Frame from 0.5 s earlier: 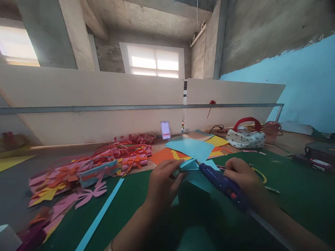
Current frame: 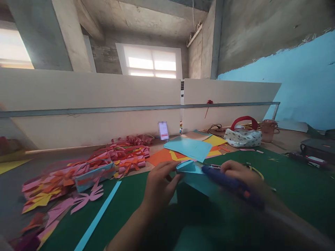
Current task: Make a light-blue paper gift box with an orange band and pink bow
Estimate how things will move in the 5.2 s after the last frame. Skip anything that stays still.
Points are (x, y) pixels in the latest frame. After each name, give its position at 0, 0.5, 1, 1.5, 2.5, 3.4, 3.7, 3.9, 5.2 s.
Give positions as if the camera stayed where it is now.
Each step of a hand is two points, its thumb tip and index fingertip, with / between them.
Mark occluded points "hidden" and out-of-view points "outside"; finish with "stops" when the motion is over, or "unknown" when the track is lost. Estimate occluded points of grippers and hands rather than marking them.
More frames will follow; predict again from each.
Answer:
dark blue hot glue gun: (233, 186) (254, 178) (278, 168) stops
folded light-blue paper box: (195, 176) (198, 172) (196, 175) (194, 179) (179, 165) (181, 169) (183, 168) (183, 169) (177, 179)
left hand: (182, 173)/(184, 163) (179, 167)/(180, 160) (179, 169)/(180, 160) (178, 169)/(179, 161) (173, 166)/(174, 165) (174, 166)/(175, 168) (175, 167)/(176, 169) (175, 166)/(177, 169) (179, 176)/(185, 168)

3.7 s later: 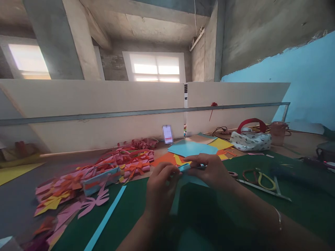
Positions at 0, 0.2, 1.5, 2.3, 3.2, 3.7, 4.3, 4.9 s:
folded light-blue paper box: (187, 174) (188, 175) (182, 186) (185, 185) (186, 181) (188, 172) stops
left hand: (179, 173)/(181, 175) (179, 172)/(181, 175) (184, 183)/(190, 174) (183, 188)/(187, 194) (179, 183)/(183, 188) (183, 186)/(186, 192) (187, 195)/(189, 193) (187, 203)/(184, 195)
right hand: (189, 171)/(183, 160) (189, 169)/(183, 161) (189, 175)/(177, 168) (191, 190)/(189, 188) (190, 191)/(191, 194) (191, 185)/(187, 188) stops

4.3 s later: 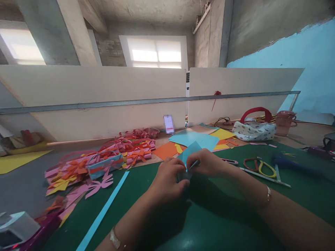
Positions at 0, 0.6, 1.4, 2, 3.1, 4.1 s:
folded light-blue paper box: (188, 159) (188, 159) (190, 157) (190, 158) (170, 154) (174, 139)
left hand: (187, 180)/(189, 179) (187, 187)/(184, 180) (186, 179)/(186, 153) (185, 173)/(184, 151) (182, 164)/(173, 154) (158, 146)/(163, 150)
right hand: (190, 172)/(187, 173) (192, 171)/(186, 174) (190, 171)/(185, 171) (190, 167)/(183, 166) (180, 168)/(184, 171) (183, 160)/(184, 168)

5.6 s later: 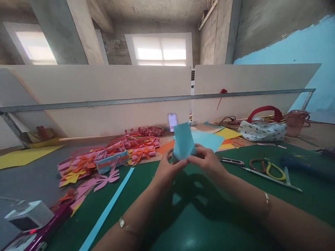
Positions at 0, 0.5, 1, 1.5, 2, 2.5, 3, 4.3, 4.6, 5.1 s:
folded light-blue paper box: (184, 143) (183, 146) (184, 151) (177, 149) (181, 149) (186, 147) (186, 146) (190, 150) stops
left hand: (189, 159)/(176, 148) (184, 160)/(181, 162) (184, 163)/(181, 167) (182, 161)/(178, 163) (183, 162)/(179, 164) (183, 162)/(184, 161) (185, 164)/(182, 159) (184, 161)/(185, 161) (187, 162)/(187, 163) (187, 162)/(185, 161)
right hand: (187, 158)/(185, 158) (187, 161)/(185, 162) (186, 156)/(185, 160) (188, 161)/(183, 158) (188, 161)/(184, 163) (186, 159)/(185, 163) (190, 156)/(186, 159) (194, 156)/(184, 157) stops

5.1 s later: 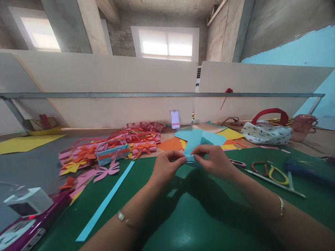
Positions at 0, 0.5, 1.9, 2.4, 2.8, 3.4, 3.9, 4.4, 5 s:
folded light-blue paper box: (193, 149) (195, 146) (184, 162) (188, 160) (187, 161) (187, 162) (187, 163) (188, 163) (190, 166)
left hand: (189, 159)/(186, 159) (190, 157)/(187, 158) (182, 177)/(183, 175) (182, 171)/(182, 173) (183, 172)/(181, 173) (182, 176)/(181, 176) (188, 180)/(182, 180) (186, 181)/(181, 180) (184, 184)/(183, 183)
right hand: (195, 156)/(191, 159) (196, 154)/(190, 155) (191, 183)/(188, 183) (192, 182)/(197, 185) (193, 184)/(202, 184) (191, 184)/(190, 186) (192, 181)/(192, 177) (190, 178)/(184, 177) (187, 172)/(182, 170)

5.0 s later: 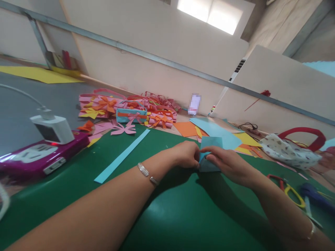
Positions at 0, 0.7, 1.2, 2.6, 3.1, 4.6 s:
folded light-blue paper box: (210, 154) (213, 165) (218, 141) (212, 148) (213, 149) (211, 147)
left hand: (199, 168)/(197, 168) (200, 168)/(202, 167) (208, 150)/(212, 145) (212, 140)/(217, 142) (210, 148)/(214, 142) (205, 147)/(205, 145)
right hand: (208, 158)/(199, 155) (215, 155)/(206, 157) (217, 144)/(216, 144) (219, 144)/(215, 149) (219, 146)/(212, 148) (216, 144)/(216, 149)

